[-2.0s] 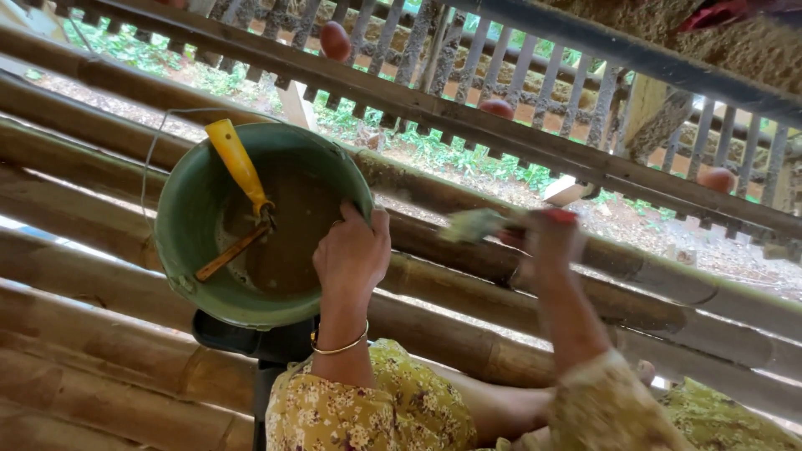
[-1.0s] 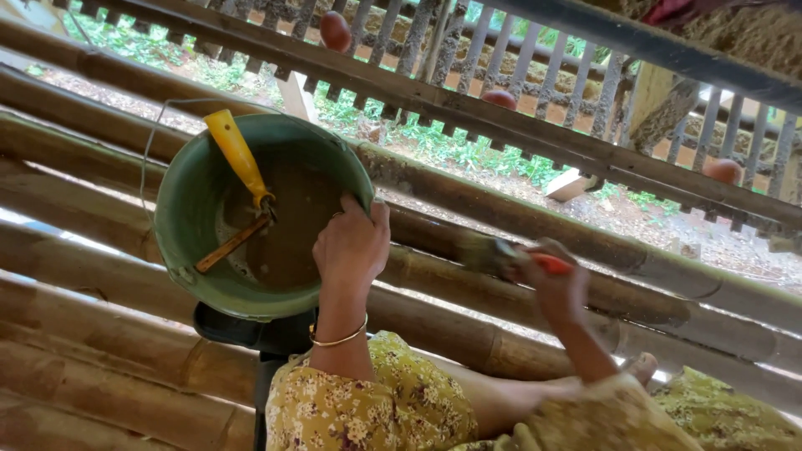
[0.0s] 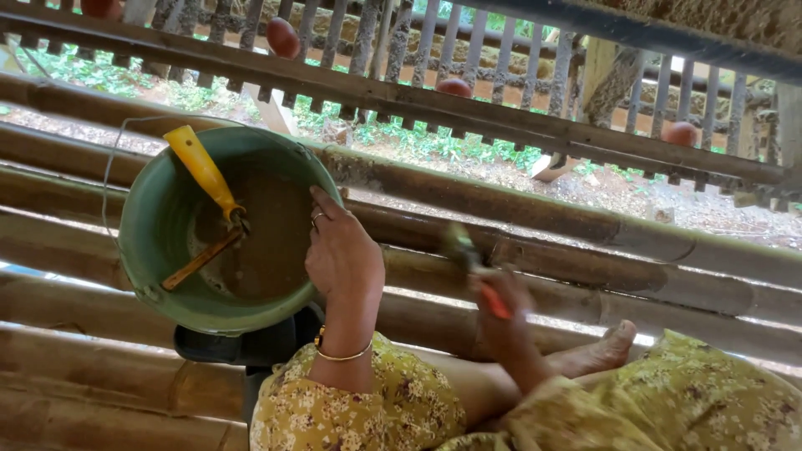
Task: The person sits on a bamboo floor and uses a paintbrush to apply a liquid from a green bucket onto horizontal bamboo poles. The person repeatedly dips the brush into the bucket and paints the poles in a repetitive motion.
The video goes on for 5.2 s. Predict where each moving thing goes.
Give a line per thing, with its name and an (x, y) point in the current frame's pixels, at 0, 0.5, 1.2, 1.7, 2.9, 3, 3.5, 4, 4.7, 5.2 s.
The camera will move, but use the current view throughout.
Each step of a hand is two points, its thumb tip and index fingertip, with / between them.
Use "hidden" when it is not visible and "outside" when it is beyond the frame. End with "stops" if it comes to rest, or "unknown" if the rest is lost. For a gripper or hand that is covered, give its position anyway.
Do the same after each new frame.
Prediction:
paintbrush with orange handle: (479, 272) (531, 281) (540, 272) (550, 272) (481, 249) (453, 222) (383, 201) (320, 160) (366, 149) (356, 170)
left hand: (346, 218)/(312, 191) (348, 223)/(315, 195) (348, 221)/(317, 195) (348, 221)/(316, 193) (347, 222)/(323, 210) (345, 219)/(324, 208) (344, 216)/(327, 206) (349, 222)/(294, 208) (342, 208)/(324, 191) (342, 212)/(325, 195)
right hand: (475, 283)/(478, 281) (529, 285)/(532, 295) (545, 286)/(541, 273) (549, 281)/(551, 277) (475, 256)/(478, 252) (444, 225)/(446, 220) (384, 195)/(390, 193) (319, 159)/(321, 148) (362, 149)/(367, 149) (357, 169)/(362, 179)

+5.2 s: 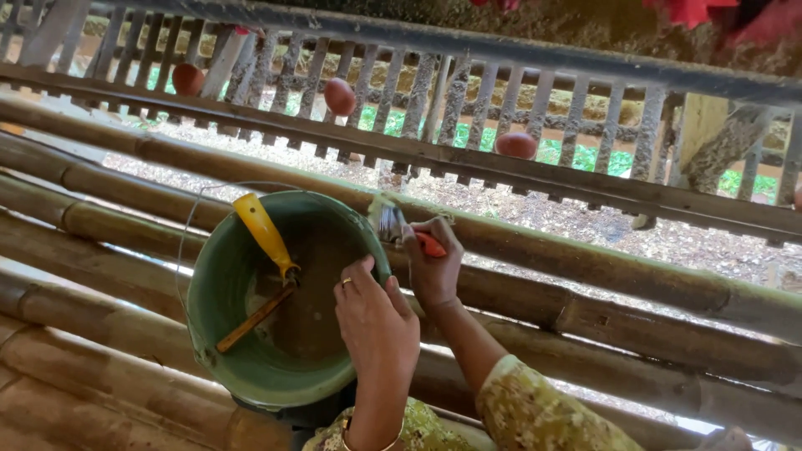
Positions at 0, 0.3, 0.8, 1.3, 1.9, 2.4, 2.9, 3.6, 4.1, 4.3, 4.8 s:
paintbrush with orange handle: (406, 232) (441, 250) (436, 232) (431, 215) (423, 244) (402, 258) (454, 285) (407, 245) (433, 257) (414, 257) (404, 254)
right hand: (408, 229)/(413, 241) (440, 254)/(443, 262) (438, 233)/(442, 241) (441, 216)/(448, 211) (427, 255)/(422, 249) (394, 288)/(399, 286) (450, 298)/(453, 298) (407, 257)/(413, 255) (435, 267)/(442, 274) (404, 275)/(412, 271) (401, 267)/(405, 267)

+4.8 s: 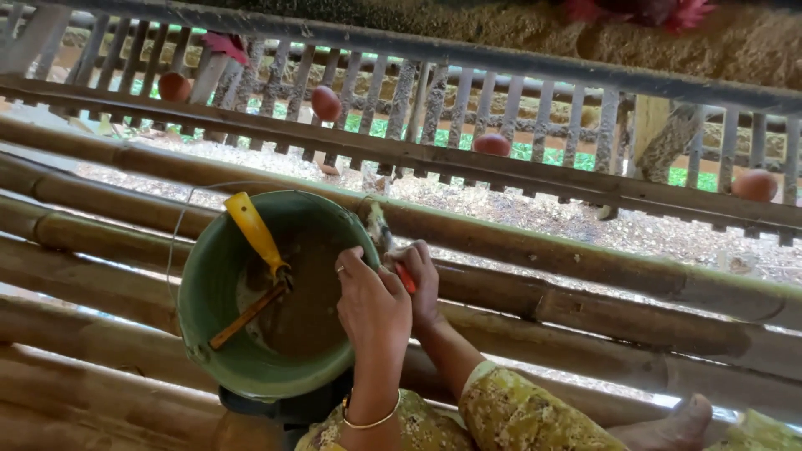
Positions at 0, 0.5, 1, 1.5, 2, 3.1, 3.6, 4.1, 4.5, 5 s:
paintbrush with orange handle: (390, 249) (453, 273) (508, 275) (552, 287) (577, 279) (385, 273) (499, 245) (465, 257) (458, 255) (432, 218)
green plastic bucket: (281, 294) (281, 296) (300, 297) (337, 306) (334, 304) (313, 299) (309, 301) (308, 299) (298, 299) (298, 297)
left hand: (381, 272)/(361, 252) (388, 273)/(361, 253) (402, 297)/(379, 268) (438, 315)/(416, 283) (438, 311)/(414, 291) (406, 300)/(380, 273) (406, 291)/(387, 284) (411, 285)/(380, 253) (398, 281)/(369, 252) (401, 274)/(371, 251)
right hand: (388, 262)/(391, 262) (450, 282)/(454, 283) (504, 285)/(509, 288) (546, 292)/(554, 300) (578, 281)/(583, 287) (364, 274)/(379, 274) (496, 244)/(497, 246) (465, 260)/(465, 259) (457, 257)/(457, 258) (437, 217)/(432, 221)

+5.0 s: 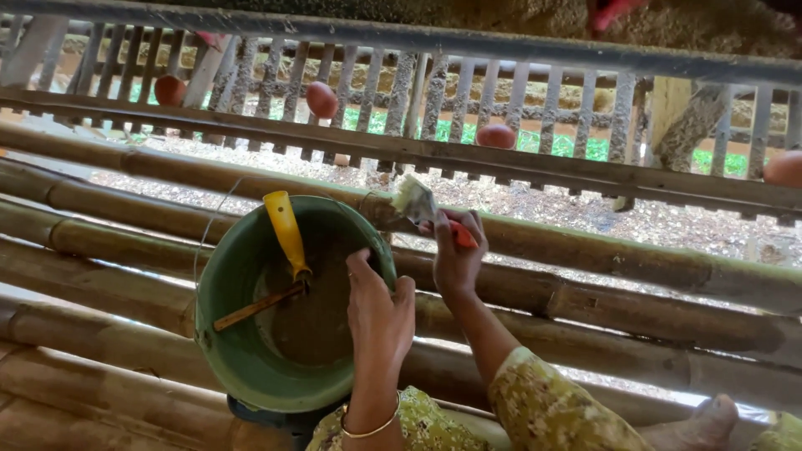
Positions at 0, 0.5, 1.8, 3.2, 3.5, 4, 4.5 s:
paintbrush with orange handle: (434, 215) (412, 229) (428, 258) (468, 265) (516, 283) (547, 282) (500, 271)
left hand: (401, 276)/(371, 253) (398, 279)/(370, 256) (380, 276)/(374, 263) (392, 277)/(370, 262) (395, 277)/(371, 263) (394, 276)/(372, 260) (396, 284)/(364, 254)
right hand: (439, 214)/(434, 219) (417, 240)/(415, 240) (427, 277)/(420, 273) (463, 275)/(469, 279) (513, 292)/(514, 296) (549, 292)/(548, 294) (501, 281)/(501, 286)

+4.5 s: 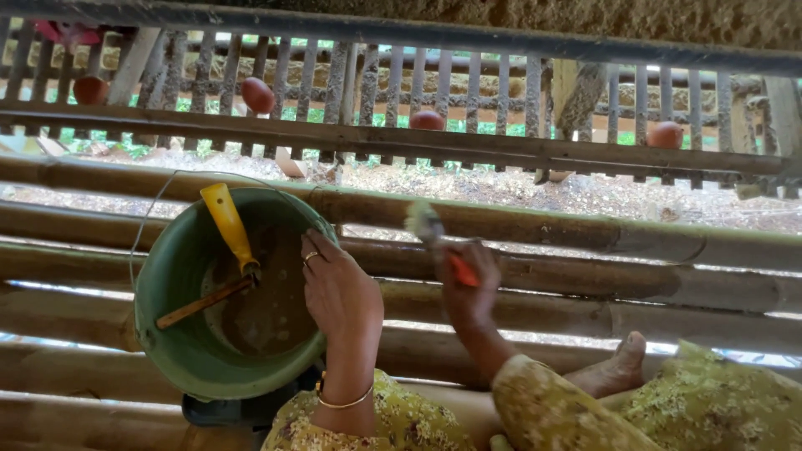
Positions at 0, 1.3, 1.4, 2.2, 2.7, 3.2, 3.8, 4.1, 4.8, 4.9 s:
paintbrush with orange handle: (441, 243) (397, 236) (438, 244) (361, 231) (407, 228) (449, 209) (535, 238) (461, 244) (546, 261) (501, 259)
left hand: (344, 262)/(311, 236) (345, 263)/(310, 232) (346, 261)/(310, 230) (345, 255)/(313, 227) (347, 258)/(313, 229) (347, 257)/(314, 229) (349, 263)/(311, 228) (350, 265)/(314, 230) (355, 277)/(319, 231) (352, 276)/(318, 231)
right hand: (443, 252)/(443, 256) (395, 248)/(397, 241) (435, 253)/(431, 253) (358, 244)/(357, 239) (408, 235)/(403, 230) (457, 207)/(452, 207) (539, 233)/(539, 243) (462, 248)/(465, 242) (545, 262)/(547, 269) (493, 266)/(498, 264)

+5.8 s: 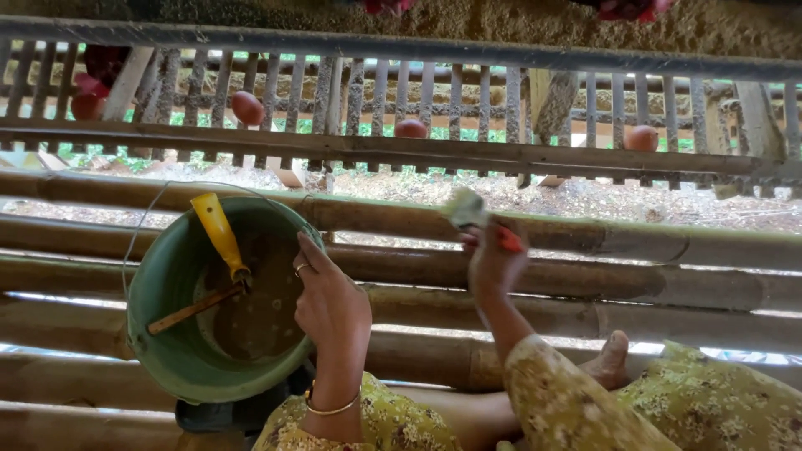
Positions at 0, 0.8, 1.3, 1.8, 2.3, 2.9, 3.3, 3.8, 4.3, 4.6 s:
paintbrush with orange handle: (485, 223) (548, 245) (387, 245) (389, 249) (423, 256) (424, 255) (459, 259) (505, 259) (551, 265) (543, 264)
left hand: (339, 279)/(298, 238) (329, 269)/(294, 239) (325, 272)/(303, 246) (331, 272)/(307, 243) (343, 282)/(301, 234) (403, 277)/(391, 248) (434, 266)/(434, 265) (430, 267)/(426, 267) (442, 269)/(437, 261) (444, 286)/(438, 276)
right hand: (486, 225)/(492, 220) (545, 242)/(544, 243) (385, 259)/(386, 253) (384, 261)/(384, 255) (417, 268)/(419, 263) (420, 266)/(421, 263) (451, 268)/(452, 268) (507, 268)/(502, 266) (552, 272)/(551, 272) (537, 270)/(536, 268)

